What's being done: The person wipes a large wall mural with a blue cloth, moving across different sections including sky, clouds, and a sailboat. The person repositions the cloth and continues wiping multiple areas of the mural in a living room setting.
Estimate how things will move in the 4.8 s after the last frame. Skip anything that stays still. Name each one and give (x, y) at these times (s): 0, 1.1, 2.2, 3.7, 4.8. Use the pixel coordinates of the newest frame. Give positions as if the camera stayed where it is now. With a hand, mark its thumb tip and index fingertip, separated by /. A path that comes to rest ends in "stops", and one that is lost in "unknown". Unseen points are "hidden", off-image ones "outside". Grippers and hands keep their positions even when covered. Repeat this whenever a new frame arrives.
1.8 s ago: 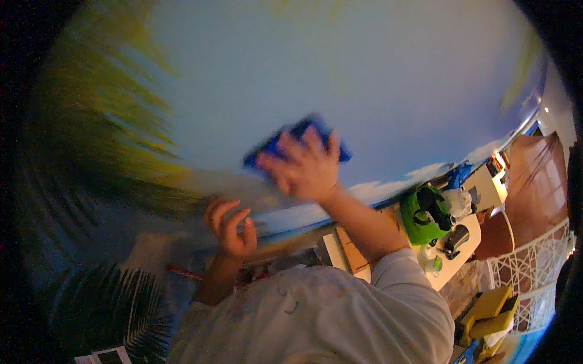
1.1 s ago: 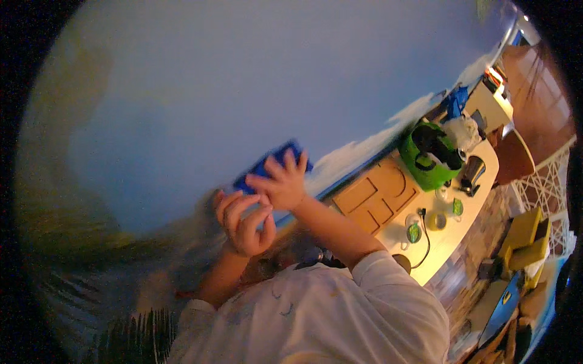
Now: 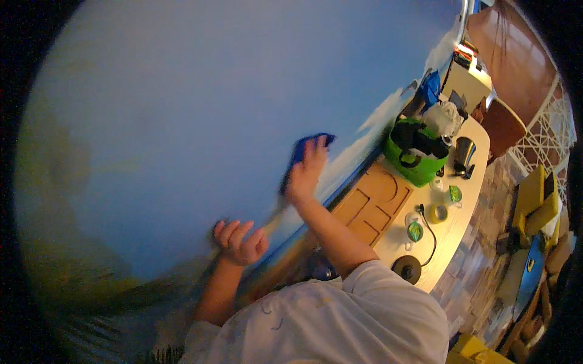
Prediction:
blue cloth: (304, 155) (227, 130) (350, 167) (375, 112) (370, 82)
left hand: (261, 236)/(258, 233) (280, 223)/(283, 223) (330, 155)/(333, 149) (335, 156)/(340, 149) (348, 150)/(347, 153)
right hand: (294, 161)/(307, 139) (213, 174)/(189, 155) (354, 160)/(353, 157) (378, 104)/(385, 101) (357, 89)/(368, 72)

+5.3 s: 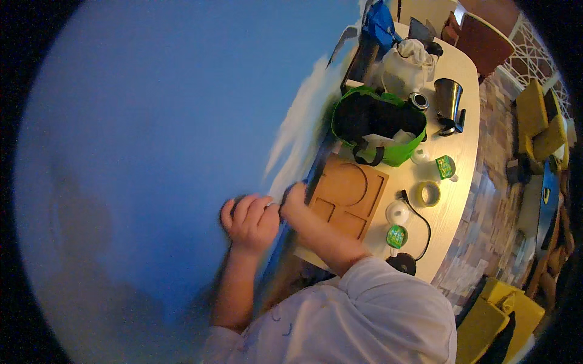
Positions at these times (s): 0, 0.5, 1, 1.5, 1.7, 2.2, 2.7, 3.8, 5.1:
blue cloth: (293, 190) (231, 251) (186, 299) (150, 335) (205, 320) (191, 334) (188, 300) (411, 339) (488, 270)
left hand: (272, 208)/(273, 209) (250, 289)/(253, 289) (233, 330)/(231, 331) (219, 353)/(214, 355) (215, 361)/(211, 363) (225, 362)/(221, 363) (228, 351)/(221, 352) (399, 334)/(394, 328) (490, 260)/(485, 257)
right hand: (298, 183)/(301, 178) (231, 271)/(216, 275) (196, 312)/(179, 319) (168, 339)/(150, 350) (219, 326)/(209, 336) (207, 338)/(197, 348) (200, 300)/(185, 309) (420, 346)/(411, 328) (505, 264)/(493, 265)

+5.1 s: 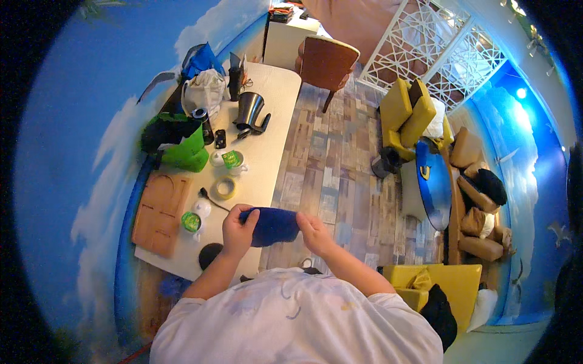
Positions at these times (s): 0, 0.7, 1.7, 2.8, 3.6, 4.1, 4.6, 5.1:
blue cloth: (271, 226) (349, 155) (323, 53) (293, 27) (262, 19) (233, 12) (203, 15) outside
left hand: (258, 211)/(253, 210) (336, 138)/(333, 134) (330, 58)/(329, 53) (290, 33)/(288, 33) (260, 23)/(257, 19) (233, 14)/(230, 16) (207, 15)/(199, 13) outside
right hand: (296, 216)/(288, 224) (357, 147)/(349, 148) (334, 57)/(323, 59) (299, 24)/(294, 23) (263, 17)/(259, 16) (245, 13)/(244, 11) (235, 15)/(233, 14) (225, 11)/(225, 10)

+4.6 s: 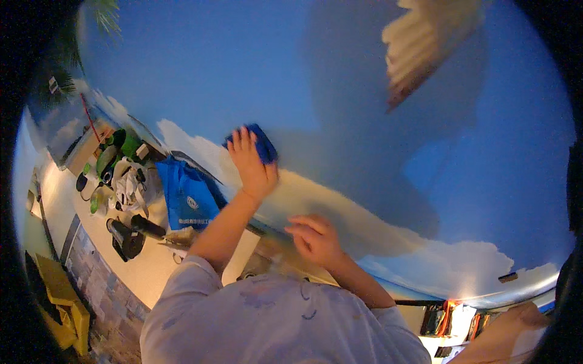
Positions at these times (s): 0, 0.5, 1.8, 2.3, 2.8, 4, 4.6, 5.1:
blue cloth: (255, 146) (232, 94) (210, 146) (229, 184) (254, 218) (310, 207) (319, 193) (280, 165)
left hand: (273, 159)/(253, 132) (263, 113)/(256, 86) (220, 150)/(200, 138) (233, 183)/(219, 179) (250, 212)/(250, 212) (330, 223)/(338, 212) (334, 213)/(344, 200) (290, 174)/(269, 149)
right hand: (296, 237)/(290, 229) (283, 200)/(274, 198) (250, 211)/(242, 210) (287, 222)/(279, 223) (301, 231)/(292, 233) (327, 230)/(321, 229) (339, 237)/(335, 236) (345, 248)/(344, 250)

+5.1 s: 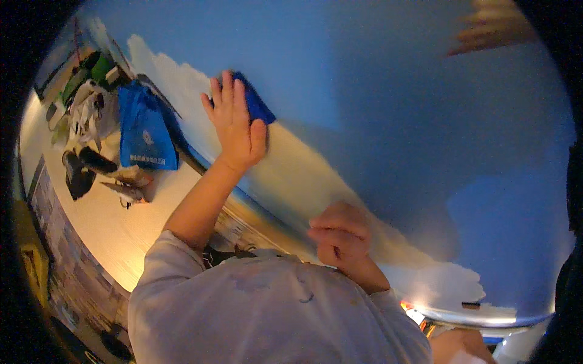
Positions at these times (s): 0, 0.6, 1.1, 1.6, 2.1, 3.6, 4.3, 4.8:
blue cloth: (250, 102) (242, 156) (298, 177) (326, 201) (344, 188) (338, 206) (337, 234) (329, 247)
left hand: (260, 117)/(240, 79) (258, 166)/(237, 148) (310, 190)/(291, 162) (339, 229)/(356, 222) (335, 205)/(354, 188) (322, 207)/(335, 199) (325, 240)/(343, 237) (324, 238)/(330, 234)
right hand: (312, 233)/(310, 235) (323, 247)/(321, 250) (329, 249)/(326, 249) (353, 246)/(350, 247) (311, 220)/(342, 201) (308, 193)/(337, 191) (345, 236)/(349, 244) (338, 252)/(335, 252)

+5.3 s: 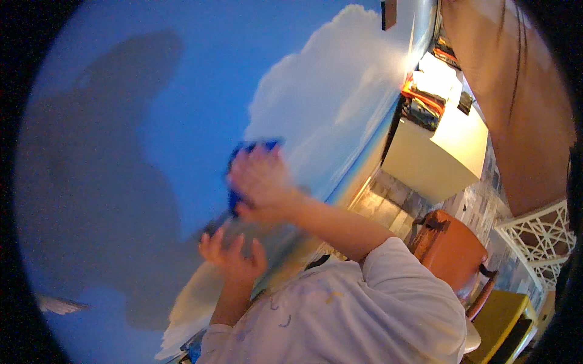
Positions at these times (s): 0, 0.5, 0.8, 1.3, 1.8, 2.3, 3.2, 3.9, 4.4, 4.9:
blue cloth: (248, 171) (217, 173) (298, 100) (320, 118) (319, 133) (325, 137) (326, 130) (284, 103) (333, 105) (358, 128)
left hand: (257, 242)/(245, 235) (267, 239)/(251, 234) (271, 231)/(257, 221) (298, 223)/(290, 209) (320, 184)/(317, 165) (335, 187)/(332, 172) (324, 163)/(329, 160) (336, 163)/(341, 152) (345, 148)/(343, 137) (352, 152)/(353, 141)
right hand: (241, 197)/(233, 160) (221, 204)/(192, 182) (275, 111)/(306, 74) (307, 120)/(332, 93) (297, 151)/(314, 118) (318, 146)/(337, 121) (308, 155)/(306, 127) (292, 134)/(276, 105) (320, 111)/(337, 82) (358, 124)/(369, 115)

